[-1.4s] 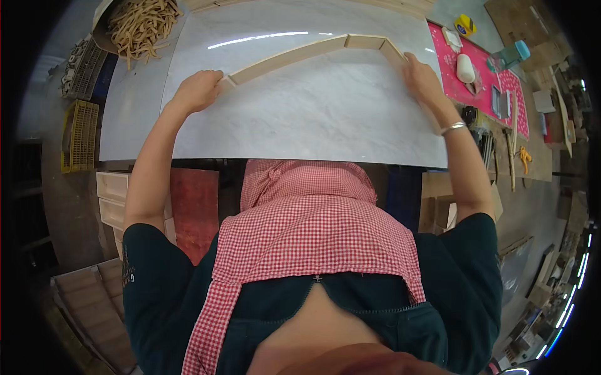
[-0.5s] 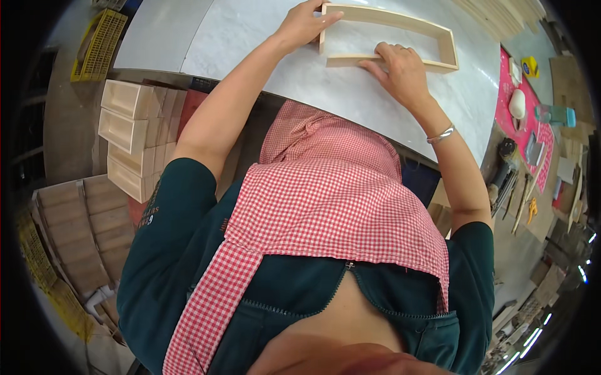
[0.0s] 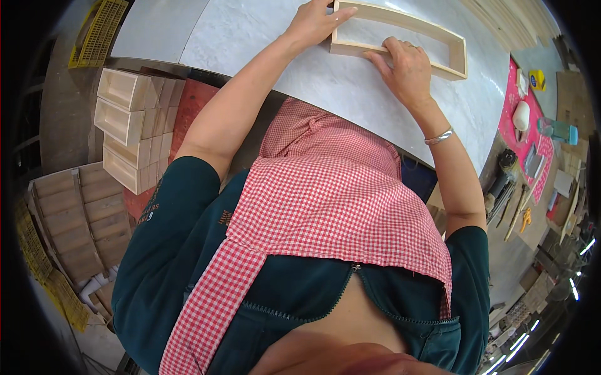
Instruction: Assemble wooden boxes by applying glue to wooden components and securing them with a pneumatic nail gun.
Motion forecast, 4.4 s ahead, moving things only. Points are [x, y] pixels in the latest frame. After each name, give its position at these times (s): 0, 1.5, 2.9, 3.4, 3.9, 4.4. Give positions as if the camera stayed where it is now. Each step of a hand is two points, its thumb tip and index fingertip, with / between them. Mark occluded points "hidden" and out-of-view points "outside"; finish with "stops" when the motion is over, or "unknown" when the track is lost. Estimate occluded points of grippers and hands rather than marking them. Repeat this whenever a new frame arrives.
rectangular wooden box frame: [399, 37] [403, 40] [432, 48] [439, 56] [439, 56] [440, 42]
pneumatic nail gun: [501, 178] [501, 178] [451, 139] [445, 140] [448, 144] [434, 137]
left hand: [349, 17]/[341, 5] [343, 55]/[344, 4] [386, 69]/[377, 32] [390, 73]/[382, 36] [393, 70]/[386, 39] [400, 56]/[390, 46]
right hand: [369, 53]/[386, 51] [363, 67]/[365, 42] [398, 175]/[411, 145] [408, 159]/[421, 133] [405, 161]/[428, 137] [398, 156]/[431, 134]

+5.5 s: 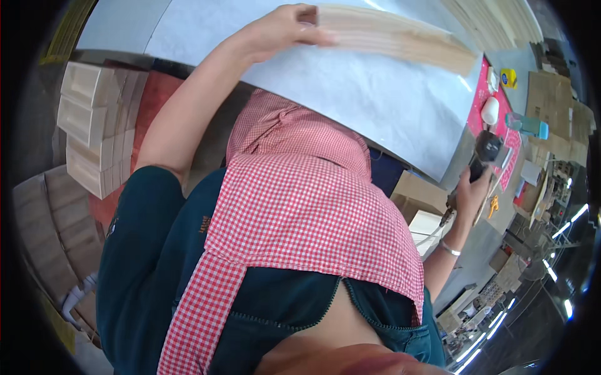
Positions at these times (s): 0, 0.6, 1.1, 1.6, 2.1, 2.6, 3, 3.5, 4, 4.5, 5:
rectangular wooden box frame: [393, 37] [339, 41] [358, 32] stops
pneumatic nail gun: [483, 157] [470, 170] stops
white glue bottle with red nozzle: [490, 112] [490, 112] [497, 111] [434, 61] [356, 34] [358, 19] [363, 4] [403, 26] [448, 61] [469, 85] [470, 108]
left hand: [337, 43]/[334, 16] [267, 44]/[269, 19] [303, 66]/[303, 55] [362, 73]/[375, 58] [357, 94]/[362, 68] [356, 95]/[361, 68] [356, 95]/[360, 70] [354, 93]/[360, 70] [351, 93]/[357, 71] stops
right hand: [467, 167]/[480, 163] [486, 133]/[496, 138] [492, 104]/[493, 116] [445, 71]/[454, 68] [356, 43]/[382, 24] [351, 29]/[383, 9] [355, 12]/outside [395, 32]/[426, 23] [436, 63]/[464, 63] [456, 84]/[480, 89] [456, 106]/[479, 110]

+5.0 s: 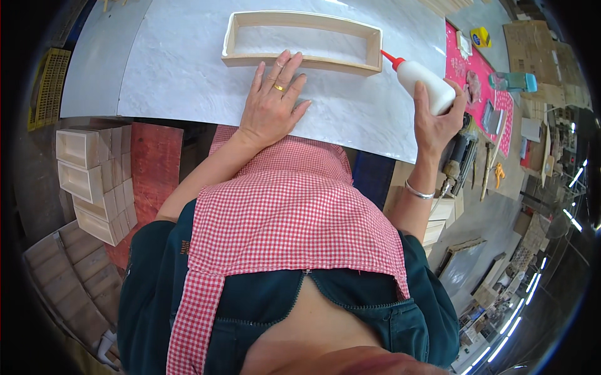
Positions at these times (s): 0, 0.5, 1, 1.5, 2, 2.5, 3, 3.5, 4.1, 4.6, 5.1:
white glue bottle with red nozzle: [424, 85] [338, 83] [278, 72] [359, 88] [414, 108] [438, 93] [474, 74] hidden hidden [468, 76] [468, 76]
flat wooden panel: hidden hidden hidden hidden hidden hidden hidden hidden [426, 220] [378, 49] [296, 26]
left hand: [307, 102]/[304, 80] [310, 101]/[308, 82] [306, 105]/[305, 88] [307, 103]/[304, 89] [304, 105]/[304, 88] [302, 105]/[302, 88] [293, 109]/[299, 90] [284, 99]/[292, 82] [292, 101]/[303, 83] [242, 101]/[238, 90] [231, 110]/[225, 99]
right hand: [418, 85]/[445, 82] [352, 86]/[382, 68] [293, 75]/[321, 47] [363, 90]/[395, 75] [411, 107]/[437, 103] [434, 97]/[453, 101] [463, 69]/[471, 77] [459, 214]/[456, 220] [418, 220]/[415, 231] [408, 110]/[428, 65] [351, 48]/outside

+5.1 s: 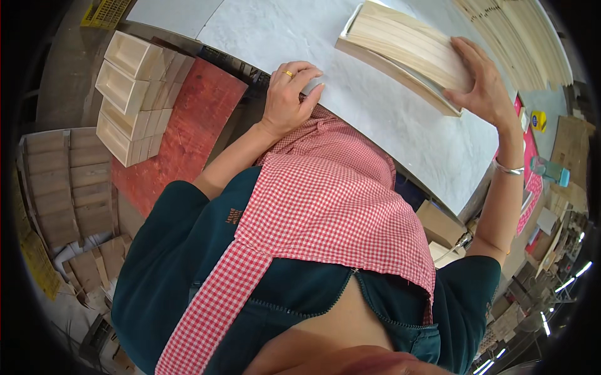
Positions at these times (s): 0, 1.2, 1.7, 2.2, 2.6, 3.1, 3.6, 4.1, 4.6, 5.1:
rectangular wooden box frame: [394, 75] [394, 75] [394, 75] [393, 78] [388, 84] [349, 67] stops
pneumatic nail gun: [488, 210] [488, 210] [488, 210] [488, 210] [488, 210] [488, 210] [495, 200] [489, 184] [484, 170] [490, 172]
flat wooden panel: [409, 45] [395, 50] [410, 59] [415, 62] [412, 68] stops
left hand: [320, 88]/[320, 75] [339, 44]/[334, 33] [333, 42]/[330, 33] [329, 40]/[326, 32] [319, 45]/[317, 38] [398, 82]/[403, 59] [430, 116]/[436, 92] [428, 121]/[427, 98] [433, 127]/[430, 102] [385, 102]/[389, 71]
right hand: [447, 87]/[453, 39] [434, 89]/[438, 54] [470, 104]/[478, 97] [456, 120]/[455, 120] [450, 127]/[449, 128] [480, 168]/[491, 167] [484, 204]/[491, 212] [478, 190]/[477, 197] [470, 175]/[468, 183] [473, 177]/[472, 185]

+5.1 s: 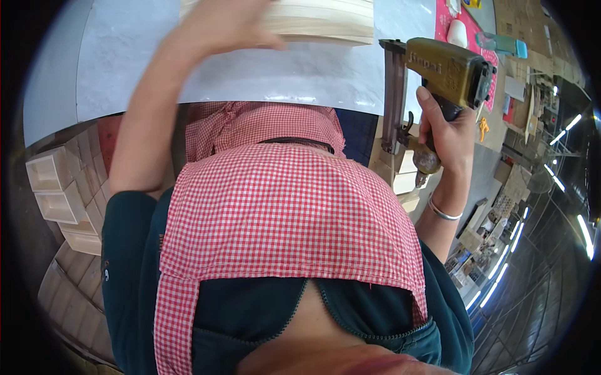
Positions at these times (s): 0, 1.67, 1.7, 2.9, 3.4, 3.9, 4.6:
rectangular wooden box frame: [300, 40] [247, 21] [249, 20] [221, 68] [241, 7] [254, 24] [257, 26]
pneumatic nail gun: [437, 80] [388, 59] [378, 55] [359, 50] [386, 69] [346, 55] [342, 49]
flat wooden panel: [291, 19] [320, 7] [321, 5] outside outside [285, 1] [289, 4]
left hand: [277, 56]/[267, 19] [253, 46]/[247, 12] [253, 46]/[249, 12] [243, 72]/[193, 20] outside outside outside
right hand: [418, 92]/[421, 100] [371, 86]/[378, 87] [364, 84]/[373, 84] [349, 84]/[358, 65] [378, 98]/[385, 82] [337, 89]/[352, 73] [339, 82]/[353, 69]

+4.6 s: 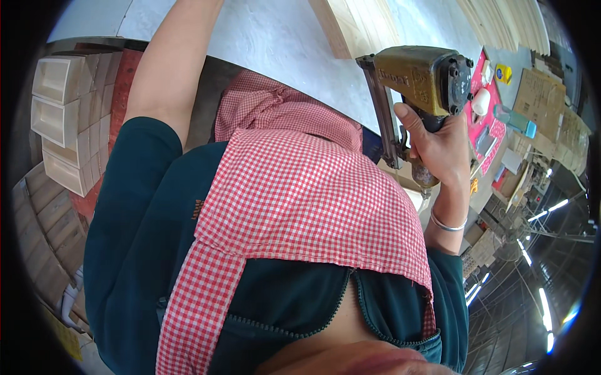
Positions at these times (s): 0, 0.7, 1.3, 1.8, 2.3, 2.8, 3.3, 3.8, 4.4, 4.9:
rectangular wooden box frame: [329, 30] [330, 30] [329, 31] [326, 26] [379, 48] hidden hidden hidden [299, 23] [299, 20]
pneumatic nail gun: [415, 89] [438, 81] [440, 84] [446, 111] [463, 103] [458, 91] [452, 87] [450, 82] [416, 77] [385, 68]
flat wooden panel: [362, 24] [362, 24] [362, 26] [358, 16] [317, 6] [322, 10] [358, 20] [371, 24] [368, 17] [352, 5]
left hand: outside outside outside [270, 9]/outside [367, 52]/[358, 13] [369, 56]/[358, 9] [319, 49]/outside [335, 52]/[323, 2] [309, 54]/outside unknown
right hand: [398, 112]/[408, 105] [423, 101]/[430, 95] [422, 99]/[425, 103] [432, 125]/[436, 124] [447, 110]/[448, 117] [444, 97]/[444, 107] [436, 100]/[438, 109] [430, 94]/[433, 103] [394, 101]/[403, 91] [358, 100]/[372, 86]

